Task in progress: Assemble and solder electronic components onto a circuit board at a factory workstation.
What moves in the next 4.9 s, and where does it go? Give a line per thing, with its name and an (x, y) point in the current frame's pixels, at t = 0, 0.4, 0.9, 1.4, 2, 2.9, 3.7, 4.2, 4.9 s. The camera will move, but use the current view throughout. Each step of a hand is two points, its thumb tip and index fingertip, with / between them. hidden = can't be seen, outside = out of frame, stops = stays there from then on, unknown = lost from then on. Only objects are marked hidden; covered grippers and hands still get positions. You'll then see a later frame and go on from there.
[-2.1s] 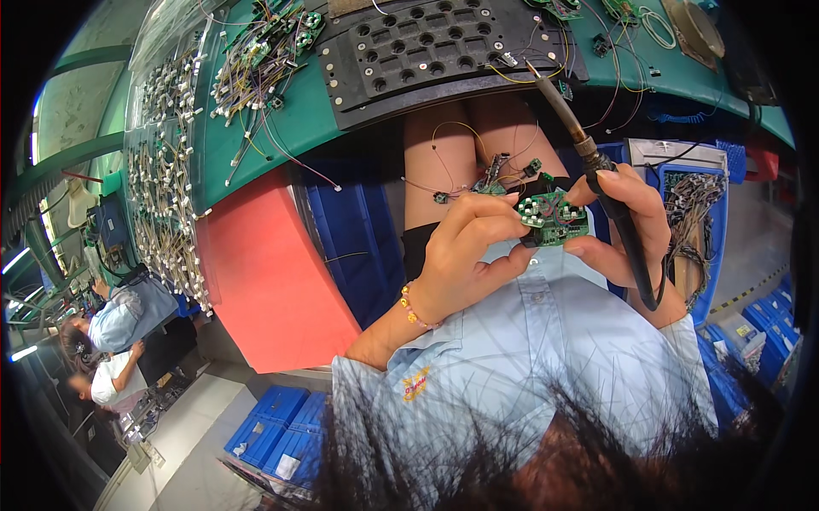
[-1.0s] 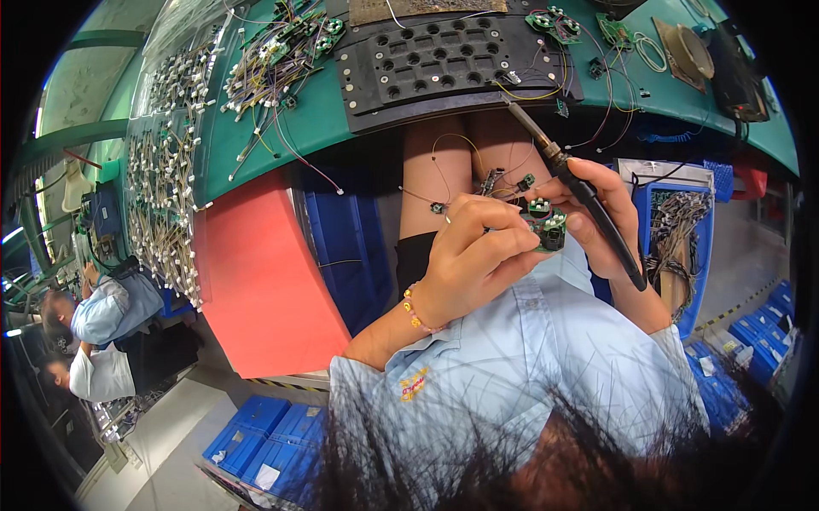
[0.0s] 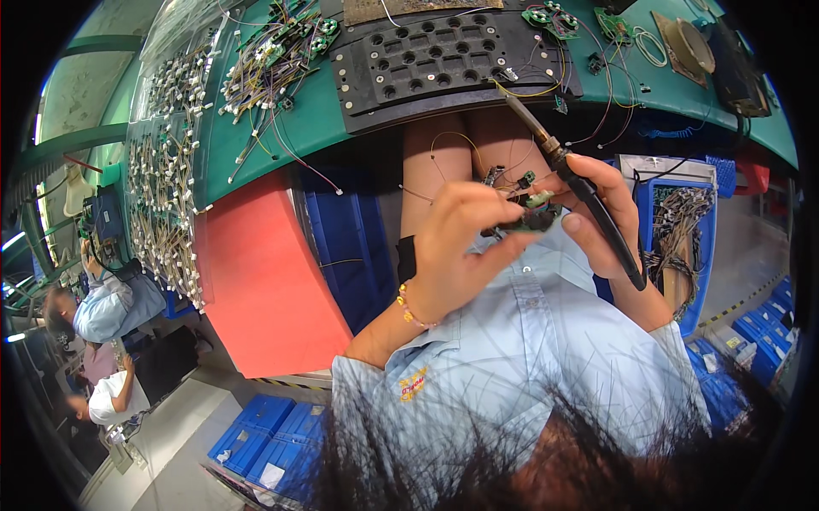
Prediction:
black-handled soldering iron: (572, 178) (573, 166) (578, 169) (582, 171) (577, 180) (579, 175) (617, 168) hidden hidden
green circuit board with yellow tab and wires: (529, 216) (517, 196) (519, 203) (521, 205) (518, 214) (524, 218) (514, 206) (366, 202) (227, 300)
left hand: (526, 238)/(510, 214) (485, 192)/(482, 176) (492, 199)/(488, 174) (496, 221)/(494, 194) (491, 229)/(491, 219) (506, 238)/(494, 195) (493, 222)/(482, 182) (348, 224)/(328, 184) (229, 348)/(179, 290)
right hand: (564, 217)/(568, 153) (554, 197)/(561, 136) (561, 196)/(566, 137) (559, 203)/(569, 137) (550, 237)/(569, 158) (562, 211)/(568, 147) (607, 198)/(615, 134) unknown

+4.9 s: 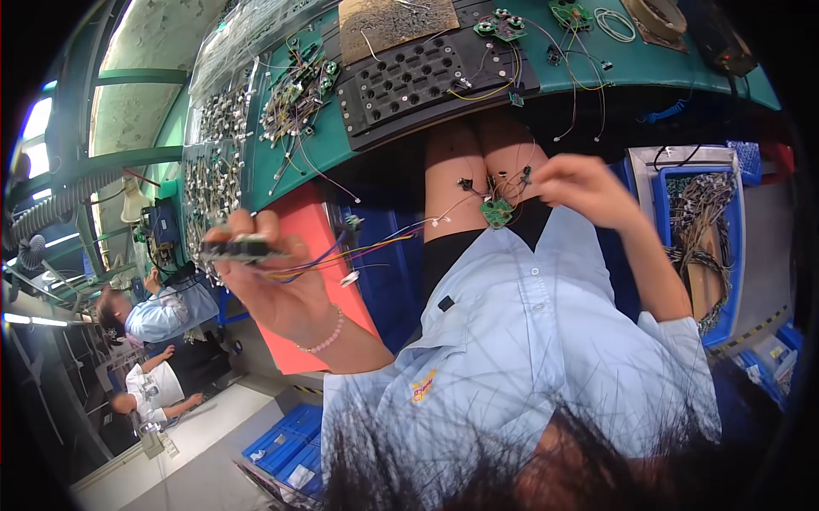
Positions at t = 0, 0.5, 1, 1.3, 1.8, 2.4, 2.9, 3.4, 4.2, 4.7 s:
green circuit board with yellow tab and wires: (243, 249) (234, 276) (370, 213) (256, 313) (307, 293) (318, 253) (379, 212) (306, 236) (252, 446) (209, 374)
green circuit board with wires: (496, 211) (496, 211) (496, 211) (496, 211) (496, 211) (496, 211) (496, 211) (492, 211) (309, 291) (324, 296)
left hand: (239, 280)/(214, 239) (226, 290)/(211, 272) (346, 218)/(347, 198) (237, 304)/(235, 285) (295, 291)/(297, 285) (332, 274)/(295, 258) (394, 238)/(359, 226) (312, 253)/(277, 245) (257, 458)/(249, 463) (205, 388)/(199, 391)
right hand: (546, 191)/(537, 185) (448, 226)/(439, 217) (460, 191)/(462, 198) (500, 146)/(495, 155) (498, 150)/(496, 164) (479, 268)/(485, 256) (421, 219)/(403, 184) (504, 224)/(465, 178) (319, 293)/(303, 288) (338, 293)/(315, 286)

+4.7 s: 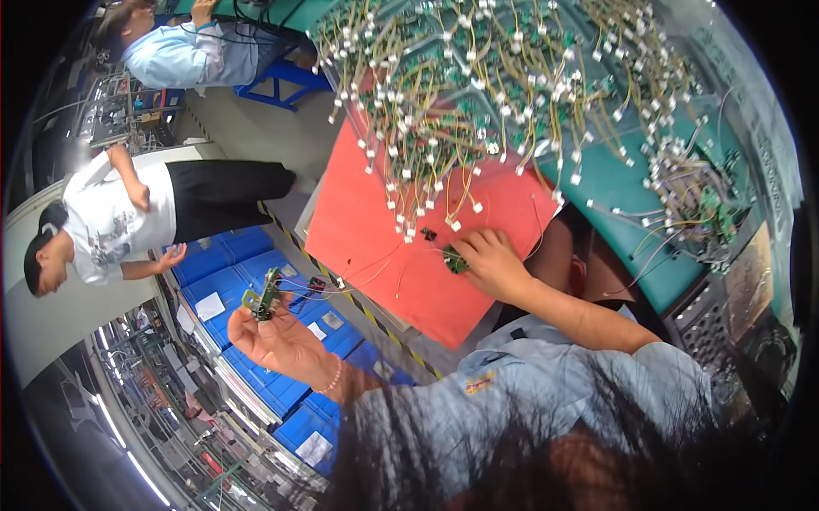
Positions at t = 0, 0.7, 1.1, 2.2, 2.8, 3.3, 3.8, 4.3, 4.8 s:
green circuit board with yellow tab and wires: (266, 295) (272, 477) (233, 441) (137, 285) (112, 199) (107, 142) (112, 105) (112, 93) (115, 82)
green circuit board with wires: (456, 259) (461, 360) (347, 387) (187, 310) (129, 186) (99, 133) (105, 98) (116, 85) (113, 79)
left hand: (257, 324)/(234, 314) (261, 478)/(257, 469) (227, 444)/(225, 438) (135, 285)/(135, 282) (108, 190)/(111, 191) (103, 136)/(109, 130) (110, 106)/(114, 103) (114, 93)/(111, 91) (117, 82)/(113, 79)
right hand: (472, 270)/(458, 242) (465, 371)/(465, 341) (358, 400)/(350, 369) (192, 319)/(191, 302) (132, 193)/(132, 179) (101, 136)/(98, 129) (106, 101)/(107, 96) (115, 86)/(117, 84) (113, 81)/(115, 80)

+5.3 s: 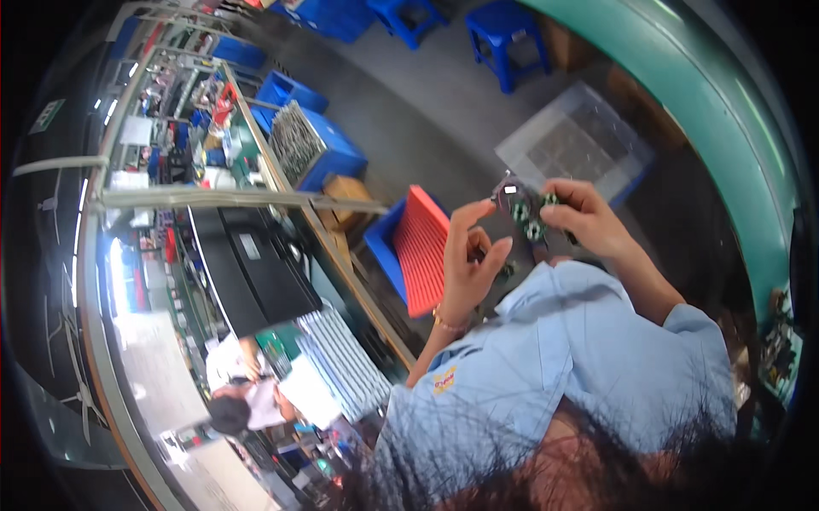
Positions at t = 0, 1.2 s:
green circuit board with yellow tab and wires: (526, 222) outside
green circuit board with wires: (553, 207) outside
left hand: (507, 251)/(484, 201) outside
right hand: (545, 217)/(541, 219) outside

